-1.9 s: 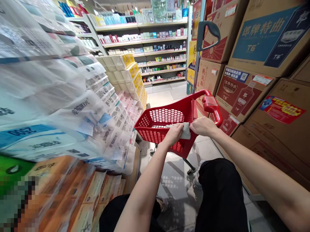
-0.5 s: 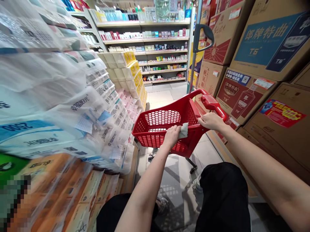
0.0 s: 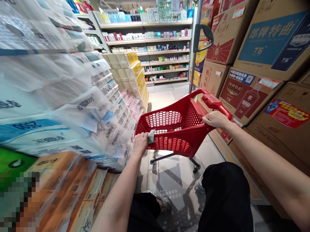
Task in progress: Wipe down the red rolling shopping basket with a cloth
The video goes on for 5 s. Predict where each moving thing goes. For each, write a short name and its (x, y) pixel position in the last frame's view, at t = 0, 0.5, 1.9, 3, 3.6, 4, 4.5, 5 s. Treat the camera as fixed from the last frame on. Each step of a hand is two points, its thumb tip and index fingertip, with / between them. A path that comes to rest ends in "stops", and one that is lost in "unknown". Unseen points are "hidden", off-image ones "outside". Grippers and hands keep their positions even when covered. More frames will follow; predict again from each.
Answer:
red rolling shopping basket: (177, 128) (176, 127) (180, 129) (184, 128) (180, 125) stops
grey cleaning cloth: (151, 136) (180, 135) (171, 142) (174, 142) (179, 142) (179, 141) (169, 147) (165, 139)
left hand: (147, 138)/(149, 136) (177, 136)/(176, 133) (170, 147)/(170, 142) (174, 144)/(175, 144) (176, 145)/(177, 140) (177, 143)/(178, 139) (168, 147)/(170, 146) (166, 142)/(166, 137)
right hand: (204, 118)/(207, 122) (187, 124)/(194, 127) (188, 127)/(194, 130) (190, 126)/(194, 130) (187, 124)/(192, 128) (185, 125)/(191, 128) (188, 125)/(194, 129) (188, 126)/(193, 129)

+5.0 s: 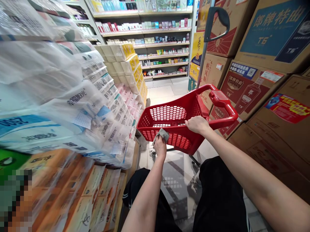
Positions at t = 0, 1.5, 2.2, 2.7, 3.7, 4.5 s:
red rolling shopping basket: (179, 122) (180, 122) (181, 121) (183, 119) (184, 121) (187, 121)
grey cleaning cloth: (163, 135) (166, 136) (158, 136) (167, 136) (168, 140) (172, 127)
left hand: (164, 138)/(164, 134) (170, 139)/(170, 137) (162, 140)/(161, 135) (168, 139)/(169, 136) (165, 141)/(166, 136) (179, 132)/(181, 126)
right hand: (186, 122)/(192, 125) (186, 121)/(192, 124) (187, 120)/(193, 124) (189, 119)/(195, 122) (192, 121)/(198, 124) (195, 121)/(201, 125)

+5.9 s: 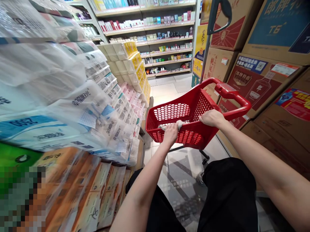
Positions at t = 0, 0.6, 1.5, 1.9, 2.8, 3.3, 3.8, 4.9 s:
grey cleaning cloth: (175, 125) (156, 130) (159, 131) (156, 135) (162, 136) (161, 135) (155, 151) (152, 134)
left hand: (175, 129)/(177, 124) (153, 134)/(156, 129) (160, 133)/(160, 132) (161, 142)/(161, 140) (158, 134)/(157, 134) (158, 132)/(158, 132) (154, 146)/(154, 146) (157, 137)/(156, 133)

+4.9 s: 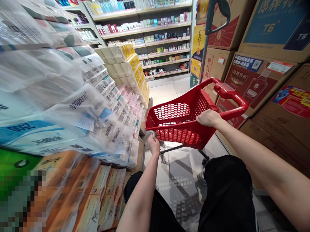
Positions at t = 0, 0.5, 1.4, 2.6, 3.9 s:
grey cleaning cloth: (151, 135) (160, 139) (156, 144) (163, 126) (158, 137)
left hand: (155, 138)/(155, 134) (160, 143)/(159, 137) (155, 146)/(153, 146) (180, 130)/(178, 120) (161, 140)/(163, 139)
right hand: (197, 118)/(203, 120) (197, 118)/(203, 120) (198, 119)/(204, 121) (197, 118)/(203, 121) (185, 125)/(189, 126)

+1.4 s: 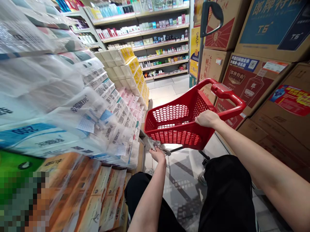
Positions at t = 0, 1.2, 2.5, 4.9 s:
grey cleaning cloth: (156, 145) (162, 127) (158, 138) hidden
left hand: (155, 147)/(153, 147) (179, 131)/(177, 121) (161, 141)/(162, 139) unknown
right hand: (196, 119)/(202, 121) (195, 118)/(202, 121) (183, 126)/(187, 126) (174, 134)/(180, 137)

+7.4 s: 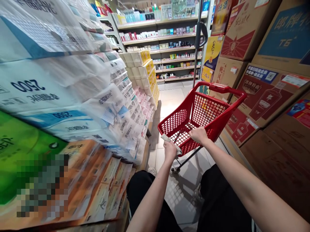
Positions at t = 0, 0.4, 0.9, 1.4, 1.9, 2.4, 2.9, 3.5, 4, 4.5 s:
grey cleaning cloth: hidden (167, 140) (169, 138) (176, 147) (175, 146) (176, 152) (178, 150) (182, 152) (173, 154) (178, 151)
right hand: (191, 131)/(194, 135) (195, 132)/(199, 136) (191, 132)/(194, 136) (185, 135)/(191, 139) (181, 134)/(187, 139) stops

